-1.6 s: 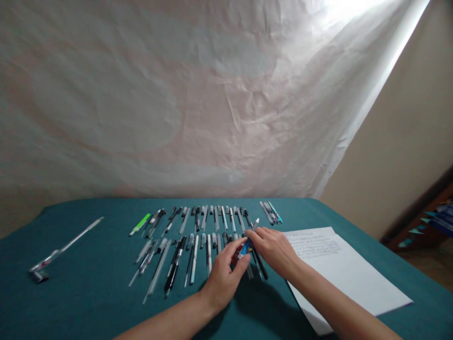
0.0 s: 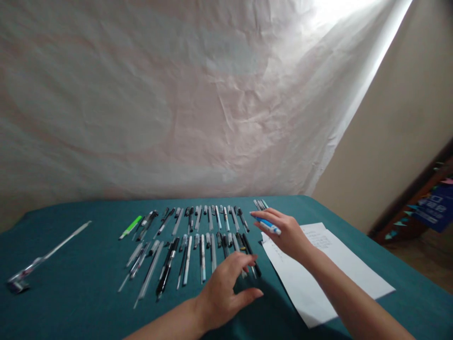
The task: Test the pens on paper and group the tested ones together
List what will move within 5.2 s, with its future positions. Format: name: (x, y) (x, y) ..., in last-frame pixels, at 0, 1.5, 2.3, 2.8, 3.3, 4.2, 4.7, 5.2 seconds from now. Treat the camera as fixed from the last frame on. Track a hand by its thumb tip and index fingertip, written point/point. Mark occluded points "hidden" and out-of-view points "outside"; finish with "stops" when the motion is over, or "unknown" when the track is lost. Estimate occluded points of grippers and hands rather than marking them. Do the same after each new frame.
blue and white pen: (269, 226) (311, 253) (312, 252) (312, 252) (312, 252) (313, 251) (309, 275) (297, 285)
left hand: (260, 298)/(259, 260) (312, 321)/(295, 279) stops
right hand: (260, 224)/(251, 216) (293, 254)/(294, 259) (293, 254)/(296, 261) (293, 254)/(296, 261) (293, 254)/(295, 261) (294, 254)/(297, 260) (291, 260)/(284, 251) (283, 265)/(279, 264)

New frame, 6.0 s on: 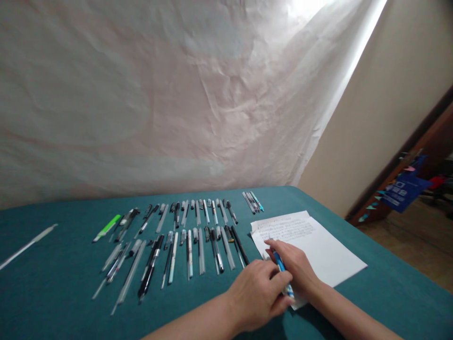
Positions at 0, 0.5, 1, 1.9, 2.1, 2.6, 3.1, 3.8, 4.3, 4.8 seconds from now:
blue and white pen: (282, 269) (271, 254) (264, 196) (258, 202) stops
clear pen with black grip: (232, 212) (232, 212) (232, 212) (232, 212) (232, 212) (235, 210) (218, 219) (226, 222) (228, 222) (219, 220)
thin black ink refill: hidden hidden hidden hidden hidden (231, 210) (218, 206) (252, 174) (245, 180) hidden
left hand: (293, 304)/(292, 281) (287, 298)/(286, 264) (242, 272)/(246, 256) (227, 266)/(229, 254) (226, 264)/(228, 255) (226, 259)/(231, 251) (217, 241)/(209, 222) (218, 244)/(224, 234) (218, 244)/(225, 235) (215, 239)/(218, 233)
right hand: (273, 255)/(265, 245) (270, 242)/(268, 248) (261, 193)/(263, 194) (233, 208)/(236, 204) (232, 216)/(234, 207) (238, 218)/(237, 214) (213, 232)/(214, 231) (246, 180)/(244, 184) (238, 191)/(239, 195) (233, 202)/(231, 203)

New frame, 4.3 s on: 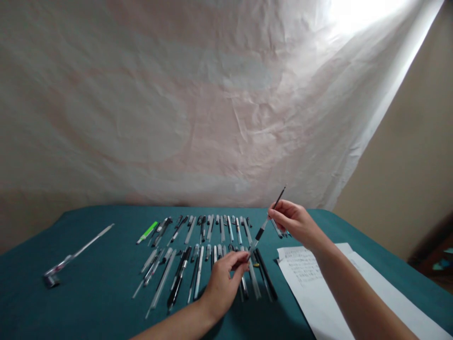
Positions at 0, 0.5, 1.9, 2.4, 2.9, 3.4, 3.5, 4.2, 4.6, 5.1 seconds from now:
clear pen with black grip: (256, 242) (246, 239) (249, 239) stops
right hand: (270, 212)/(270, 216) (261, 221)/(258, 221) (261, 223)/(256, 223) (263, 213)/(258, 210) (259, 220)/(254, 218) (258, 223)/(257, 226) stops

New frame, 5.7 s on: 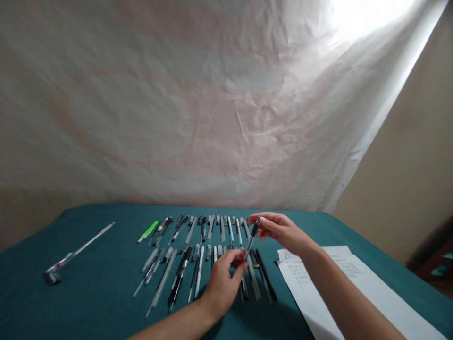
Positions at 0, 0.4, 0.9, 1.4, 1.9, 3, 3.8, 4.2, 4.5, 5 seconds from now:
clear pen with black grip: (252, 238) (252, 238) (250, 240) (259, 246) (329, 267) (339, 277) (338, 277) (338, 277) (338, 277) (342, 275)
left hand: (247, 263)/(249, 256) (247, 262)/(250, 256) (248, 263)/(249, 257) (252, 266)/(256, 257) (276, 325)/(290, 310) (276, 322)/(284, 311) unknown
right hand: (260, 221)/(250, 220) (261, 221)/(251, 220) (257, 220)/(254, 224) (264, 236)/(256, 231) (310, 270)/(307, 270) (318, 276)/(322, 286) (318, 276)/(322, 285) (318, 277)/(323, 286) (319, 277)/(323, 286) (320, 272)/(324, 284)

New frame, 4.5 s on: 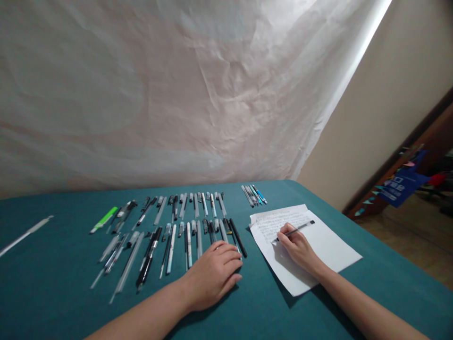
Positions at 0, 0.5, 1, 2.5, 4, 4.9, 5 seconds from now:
clear pen with black grip: (294, 230) (297, 228) (278, 205) (263, 187) (200, 228) (197, 233) (198, 233)
left hand: (241, 277)/(249, 268) (241, 278)/(247, 268) (237, 281)/(242, 270) (234, 280)/(237, 270) (193, 219)/(196, 218) stops
right hand: (280, 233)/(283, 240) (281, 230)/(284, 238) (271, 203)/(267, 195) (260, 188)/(262, 186) (208, 226)/(208, 231) (207, 230)/(211, 241) (206, 231)/(210, 242)

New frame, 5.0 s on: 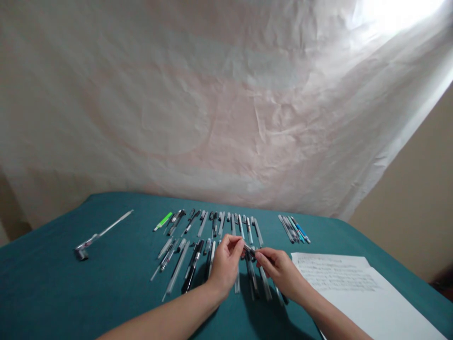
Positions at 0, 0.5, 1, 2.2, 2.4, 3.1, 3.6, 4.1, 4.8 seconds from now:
clear pen with black grip: (258, 255) (259, 253) (272, 225) (301, 229) (307, 230) stops
clear pen cap with black clip: (248, 248) (248, 245) (257, 217) hidden hidden hidden hidden hidden hidden
frosted translucent pen barrel: (258, 231) (258, 231) (258, 231) (258, 231) (258, 231) (261, 222) (262, 250) (230, 234) (232, 238)
thin black ink refill: hidden hidden hidden hidden hidden (258, 224) (259, 233) (263, 233) (259, 246)
left hand: (244, 241)/(244, 242) (244, 240)/(244, 238) (241, 237)/(237, 228) (247, 262)/(257, 258) (248, 264)/(258, 260) (252, 255)/(254, 250) (267, 271)/(262, 253) (243, 238)/(241, 239) (246, 243)/(244, 242)
right hand: (256, 254)/(257, 267) (257, 254)/(255, 265) (283, 234)/(284, 241) (275, 224)/(277, 227) (259, 230)/(263, 221) (260, 230)/(259, 235) (256, 239)/(260, 243) (274, 244)/(273, 250) (269, 253)/(273, 264)

